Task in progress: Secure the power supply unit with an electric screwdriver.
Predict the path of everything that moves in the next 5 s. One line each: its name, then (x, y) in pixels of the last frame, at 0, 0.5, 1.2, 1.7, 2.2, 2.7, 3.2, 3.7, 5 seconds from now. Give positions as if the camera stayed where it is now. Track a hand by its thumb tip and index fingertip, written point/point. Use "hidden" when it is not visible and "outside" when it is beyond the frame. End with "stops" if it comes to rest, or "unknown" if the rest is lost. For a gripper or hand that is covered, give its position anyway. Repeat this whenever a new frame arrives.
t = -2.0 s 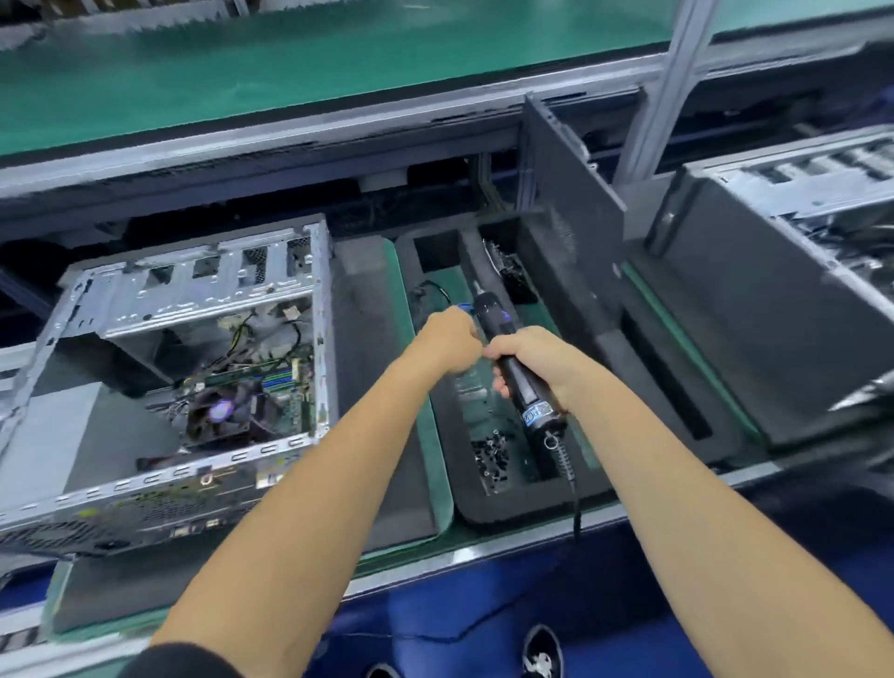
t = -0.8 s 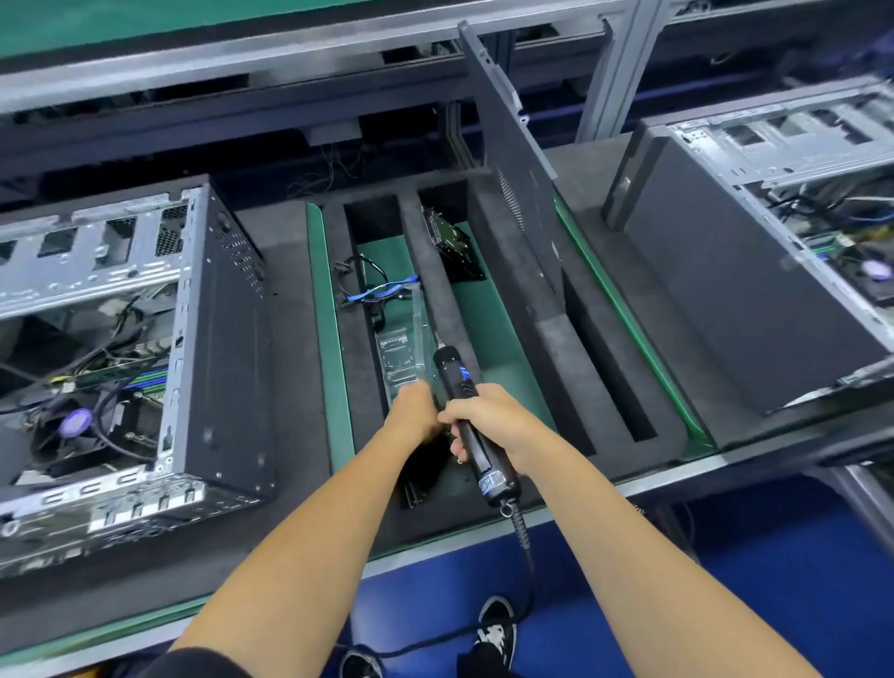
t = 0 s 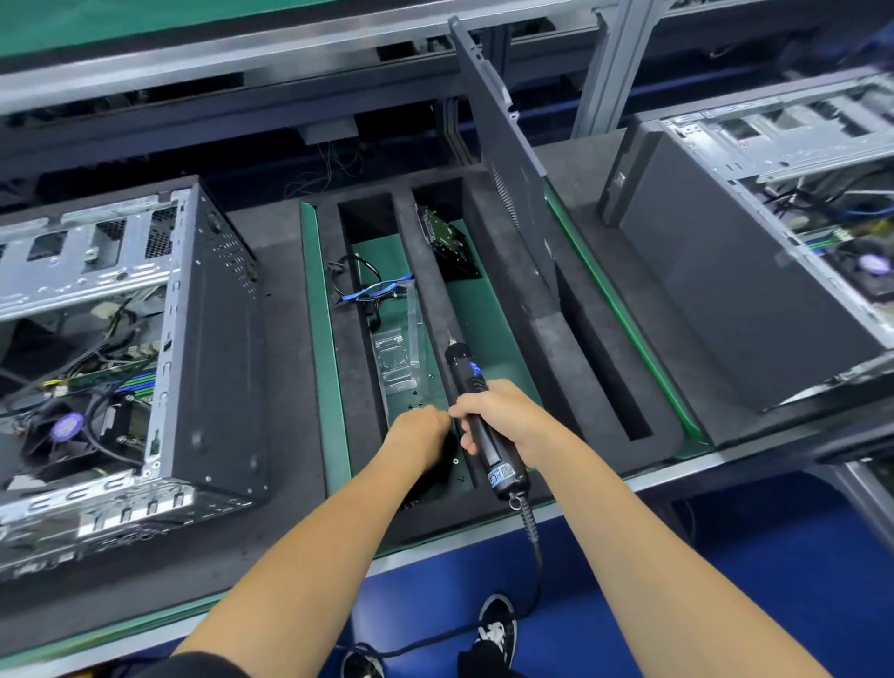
black electric screwdriver: (483, 419) (481, 416) (482, 422) (468, 422) (452, 428) (458, 424) (243, 431) outside outside
small metal screw: hidden hidden hidden hidden (388, 335) (386, 324) (190, 275) outside outside
left hand: (428, 428)/(435, 421) (426, 422)/(429, 420) (434, 433)/(442, 425) (408, 356)/(401, 343) (376, 326)/(388, 328) (377, 319)/(390, 320) (181, 255)/(197, 263) outside outside
right hand: (454, 414)/(460, 411) (450, 411)/(458, 408) (450, 419)/(458, 417) (434, 420)/(442, 410) (417, 432)/(418, 416) (423, 427)/(417, 412) (186, 471)/(193, 405) outside outside

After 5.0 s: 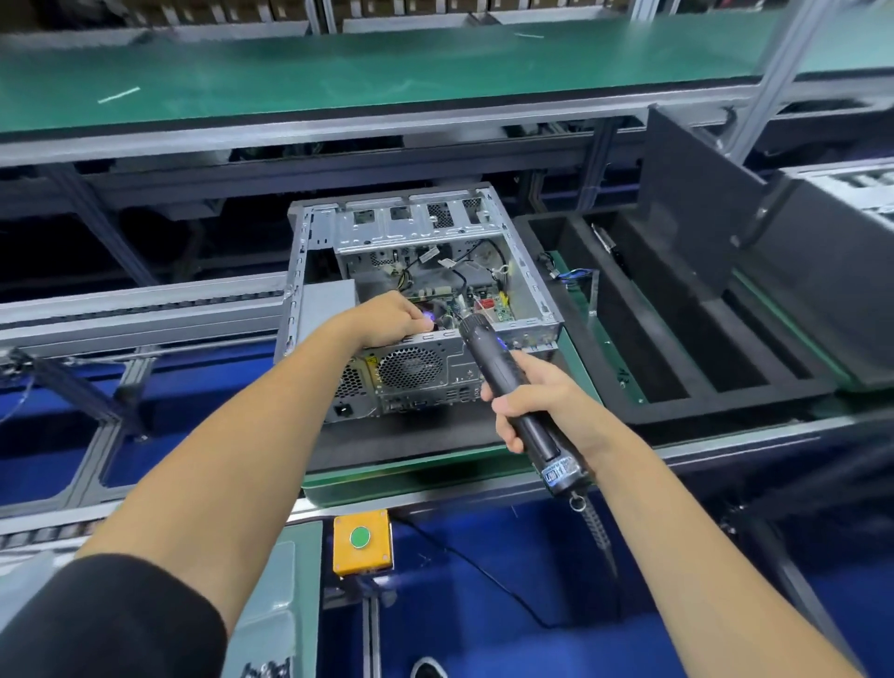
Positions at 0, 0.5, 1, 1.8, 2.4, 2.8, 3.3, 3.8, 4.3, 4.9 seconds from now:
black electric screwdriver: (517, 398) (514, 461) (511, 457) (506, 457) (484, 470) (481, 458) (492, 454) (485, 489) (665, 345) (691, 338)
small metal screw: (460, 299) (448, 359) (452, 353) (451, 352) (447, 352) (446, 348) hidden hidden hidden hidden
left hand: (431, 320)/(406, 337) (425, 336)/(405, 330) (424, 336)/(412, 329) (419, 334)/(412, 324) (418, 335)/(412, 328) (412, 333)/(412, 329) (434, 320)/(424, 328) (462, 301)/(456, 323) (614, 249)/(606, 268) (635, 348)/(637, 356)
right hand: (491, 410)/(474, 367) (487, 477)/(472, 432) (484, 469)/(471, 430) (475, 469)/(471, 435) (448, 473)/(456, 438) (442, 464)/(452, 420) (455, 444)/(463, 427) (451, 485)/(458, 458) (639, 335)/(648, 323) (673, 330)/(670, 323)

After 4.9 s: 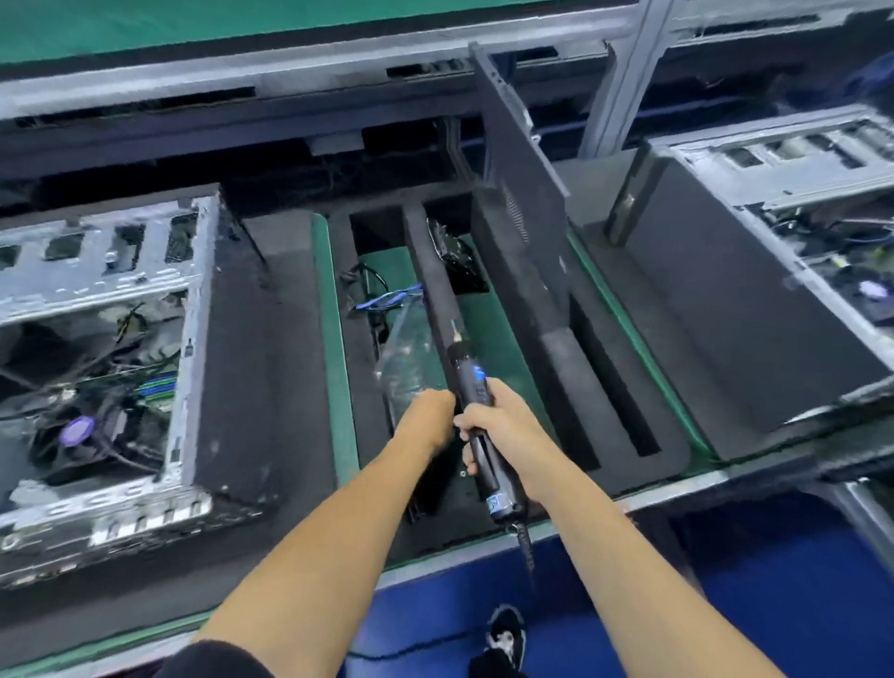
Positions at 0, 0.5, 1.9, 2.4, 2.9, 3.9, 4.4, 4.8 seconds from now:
black electric screwdriver: (483, 431) (474, 420) (487, 442) (415, 529) outside outside outside outside
small metal screw: hidden hidden (427, 323) (385, 347) (164, 473) outside outside outside
left hand: (449, 414)/(454, 423) (454, 413)/(457, 418) (415, 328)/(432, 321) (364, 339)/(393, 346) (157, 450)/(166, 483) outside outside outside
right hand: (458, 421)/(459, 406) (454, 419)/(451, 403) (442, 453)/(442, 398) (359, 551)/(377, 476) outside outside outside outside

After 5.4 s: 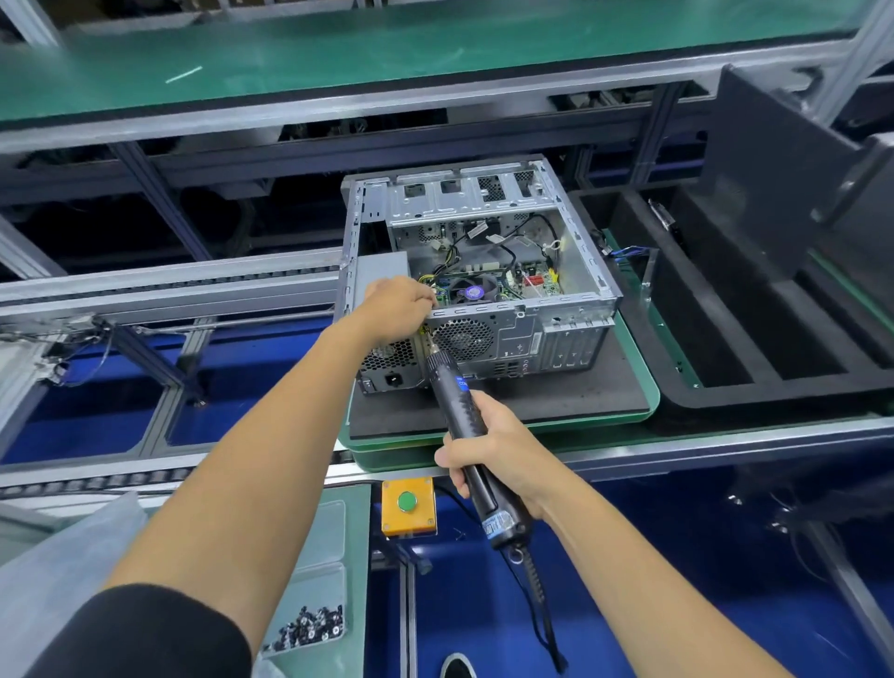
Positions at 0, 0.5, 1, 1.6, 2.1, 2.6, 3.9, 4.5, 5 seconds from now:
black electric screwdriver: (474, 445) (472, 441) (459, 442) (476, 437) (696, 336) (779, 350) (789, 359) (628, 438) (571, 477)
small metal screw: hidden hidden hidden hidden hidden hidden (678, 273) (537, 318) (494, 374)
left hand: (420, 298)/(425, 322) (418, 303)/(429, 318) (412, 307)/(430, 316) (430, 287)/(449, 298) (641, 219)/(651, 236) (681, 336)/(688, 340) (691, 267)/(709, 259) (546, 303)/(552, 322) (500, 361)/(510, 355)
right hand: (435, 460)/(439, 415) (431, 454)/(435, 407) (424, 452)/(433, 416) (430, 436)/(442, 402) (659, 336)/(660, 307) (762, 354)/(746, 337) (764, 360)/(744, 331) (597, 453)/(584, 407) (539, 498)/(533, 453)

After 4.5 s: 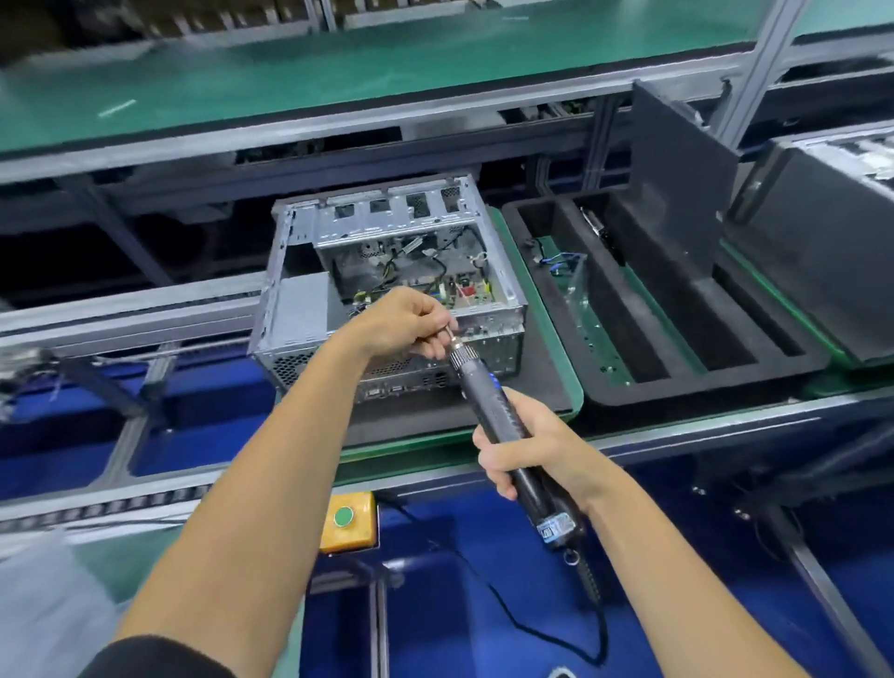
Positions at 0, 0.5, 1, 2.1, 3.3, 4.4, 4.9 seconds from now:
black electric screwdriver: (508, 442) (465, 483) (461, 490) (452, 468) (446, 464) (701, 364) (681, 343)
small metal screw: (448, 330) (414, 386) (418, 385) (415, 371) (415, 369) hidden hidden
left hand: (446, 315)/(451, 334) (409, 374)/(422, 367) (391, 288)/(385, 307) (393, 296)/(371, 328) (392, 299)/(373, 329) (599, 349)/(603, 351) (597, 346)/(598, 348)
right hand: (476, 459)/(471, 415) (432, 506)/(432, 462) (428, 507)/(430, 467) (419, 480)/(418, 436) (408, 471)/(418, 432) (678, 365)/(675, 338) (665, 345)/(656, 327)

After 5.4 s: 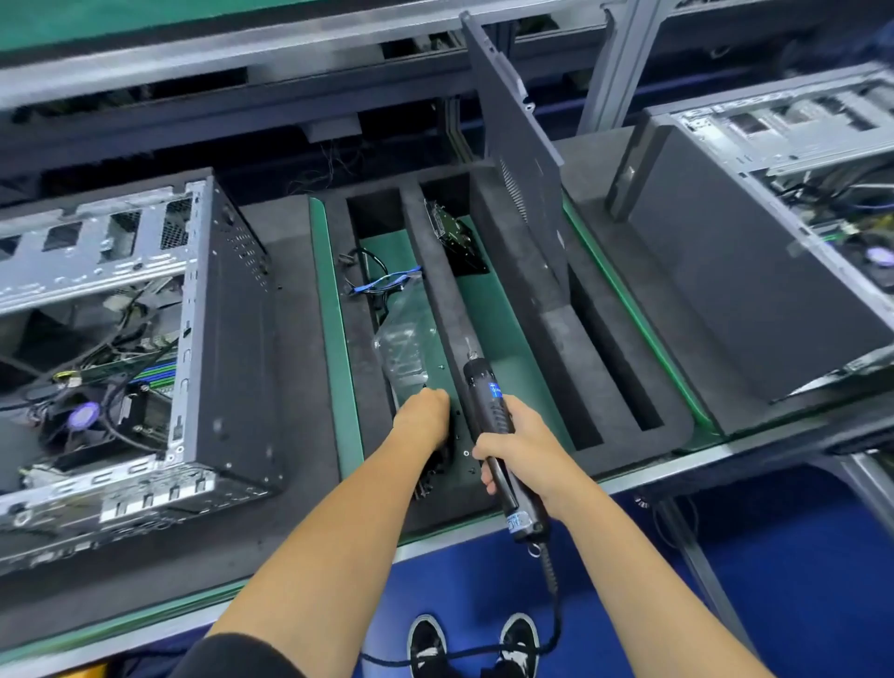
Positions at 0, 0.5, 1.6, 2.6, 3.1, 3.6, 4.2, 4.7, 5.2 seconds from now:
black electric screwdriver: (501, 446) (501, 453) (512, 458) (464, 485) (444, 541) outside outside outside outside
small metal screw: hidden hidden hidden (418, 357) (383, 372) (149, 491) outside outside hidden
left hand: (421, 414)/(430, 407) (432, 405)/(435, 406) (440, 425)/(447, 425) (415, 340)/(425, 339) (374, 355)/(388, 371) (150, 435)/(148, 488) outside outside/(0, 599) outside
right hand: (474, 451)/(474, 419) (474, 457)/(474, 424) (486, 464)/(484, 430) (433, 493)/(425, 442) (404, 558)/(392, 482) outside/(123, 675) outside outside outside

